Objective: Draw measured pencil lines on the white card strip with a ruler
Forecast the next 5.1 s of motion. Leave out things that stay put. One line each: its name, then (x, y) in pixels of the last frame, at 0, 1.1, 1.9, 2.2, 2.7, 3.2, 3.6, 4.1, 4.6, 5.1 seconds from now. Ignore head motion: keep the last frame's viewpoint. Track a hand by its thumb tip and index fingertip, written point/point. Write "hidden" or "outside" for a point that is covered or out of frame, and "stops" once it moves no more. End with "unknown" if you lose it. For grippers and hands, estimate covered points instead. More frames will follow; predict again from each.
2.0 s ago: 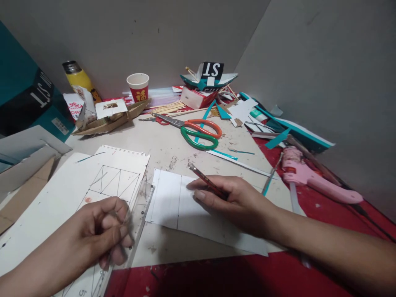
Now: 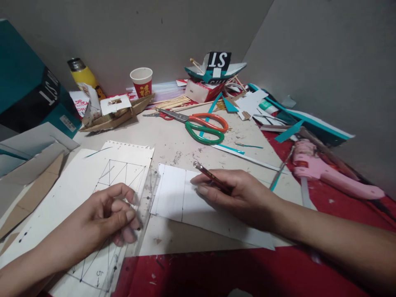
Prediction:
clear plastic ruler: (137, 223) (144, 218) (144, 219) (144, 219) (144, 218) (144, 218) (144, 220) (141, 218) (142, 210) (142, 211)
left hand: (140, 208)/(133, 207) (149, 194)/(144, 180) (154, 195)/(147, 182) (154, 195)/(146, 181) (154, 196)/(147, 182) (153, 194)/(147, 181) (153, 194)/(147, 181) (150, 187)/(143, 176) stops

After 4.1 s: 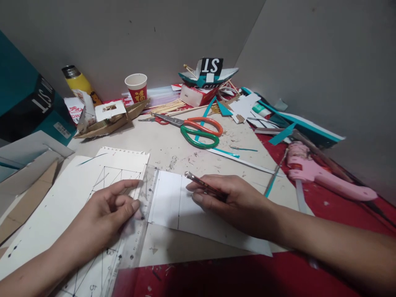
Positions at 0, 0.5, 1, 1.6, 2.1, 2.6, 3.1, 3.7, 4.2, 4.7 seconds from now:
clear plastic ruler: (137, 228) (137, 219) (137, 220) (137, 220) (137, 221) (137, 211) (143, 197) (143, 193) (139, 199) (140, 189)
red and black pencil: (207, 187) (206, 187) (206, 186) (206, 186) (207, 186) (216, 176) (211, 197) (212, 187) (217, 179) (224, 171)
left hand: (144, 196)/(139, 182) (144, 196)/(138, 183) (145, 198)/(139, 184) (143, 203)/(138, 187) (145, 202)/(139, 187) (134, 191)/(129, 186) (127, 184)/(116, 183) (118, 182)/(113, 187) (117, 199)/(112, 203) (115, 186)/(107, 195)
right hand: (195, 195)/(195, 204) (194, 194)/(196, 206) (194, 194)/(196, 205) (195, 195)/(198, 206) (195, 194)/(197, 205) (199, 189)/(192, 193) (194, 231)/(188, 227) (190, 213)/(193, 221) (199, 202)/(198, 213) (202, 192)/(199, 200)

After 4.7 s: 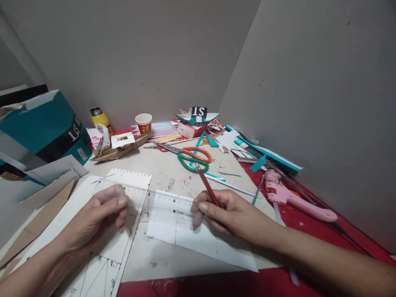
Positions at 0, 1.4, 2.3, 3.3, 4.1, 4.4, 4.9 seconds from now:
clear plastic ruler: (148, 201) (171, 223) (151, 206) (135, 189) (146, 214) (155, 270) (135, 240)
red and black pencil: (210, 190) (223, 167) (212, 179) (197, 198) (202, 196) (202, 222) (196, 193)
left hand: (132, 197)/(123, 206) (130, 226)/(150, 210) (151, 211)/(145, 219) (142, 198)/(135, 204) unknown
right hand: (193, 203)/(194, 214) (204, 180)/(202, 186) (192, 189)/(186, 198) (185, 213)/(182, 225) (191, 209)/(195, 235) (189, 233)/(201, 258) (185, 202)/(185, 214)

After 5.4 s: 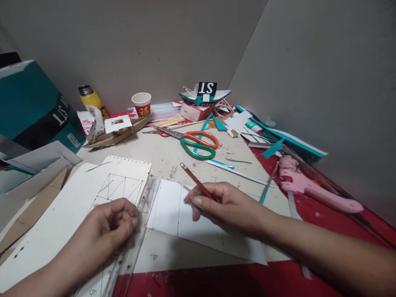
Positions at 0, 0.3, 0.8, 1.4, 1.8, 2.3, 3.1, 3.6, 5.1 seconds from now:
red and black pencil: (200, 185) (200, 185) (201, 186) (200, 186) (201, 186) (200, 186) (246, 169) (237, 185) hidden
left hand: (141, 220)/(136, 227) (142, 221)/(137, 228) (148, 221)/(137, 228) (150, 218)/(138, 226) stops
right hand: (185, 200)/(191, 213) (185, 200)/(187, 210) (186, 201)/(191, 216) (187, 202)/(193, 215) (187, 203)/(194, 213) (187, 202)/(193, 216) (218, 170)/(200, 192) (186, 196)/(182, 199) unknown

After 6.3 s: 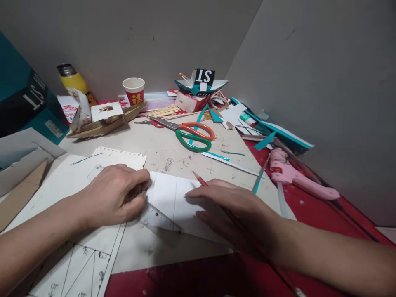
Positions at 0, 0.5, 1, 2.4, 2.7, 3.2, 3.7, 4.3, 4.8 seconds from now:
clear plastic ruler: (135, 200) (141, 197) (143, 197) (140, 199) (139, 202) (138, 206) (140, 203) stops
red and black pencil: (238, 224) (228, 234) (221, 230) (225, 237) (228, 240) (225, 227) stops
white card strip: (198, 210) (198, 208) (198, 207) (199, 207) (199, 207) (194, 202) stops
left hand: (144, 195)/(140, 197) (145, 190)/(153, 184) (139, 230)/(152, 202) (151, 258)/(159, 214) (151, 261)/(158, 217) (157, 265)/(161, 221) (158, 270)/(161, 220) stops
right hand: (202, 215)/(187, 203) (202, 227)/(188, 221) (201, 229)/(185, 216) (198, 231)/(187, 218) (200, 234)/(186, 218) (201, 229)/(184, 217) (202, 230)/(188, 215) stops

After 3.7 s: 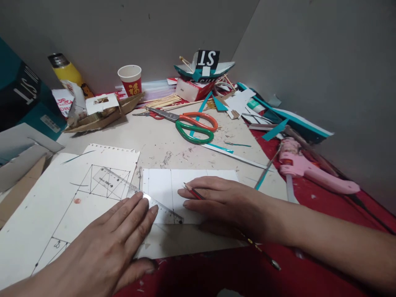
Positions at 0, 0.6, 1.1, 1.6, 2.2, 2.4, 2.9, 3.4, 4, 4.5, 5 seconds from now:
red and black pencil: (226, 221) (226, 220) (226, 221) (231, 189) (190, 183) (189, 183) (188, 184) (188, 184) (191, 184) (196, 185) (201, 189)
right hand: (200, 225)/(185, 210) (201, 226)/(187, 209) (203, 224)/(186, 207) (173, 190)/(159, 199) (158, 192)/(155, 197) (158, 193)/(154, 198) (157, 193)/(153, 199) (157, 192)/(155, 199) (161, 193)/(158, 200) (164, 195)/(159, 200) (168, 198)/(168, 208)

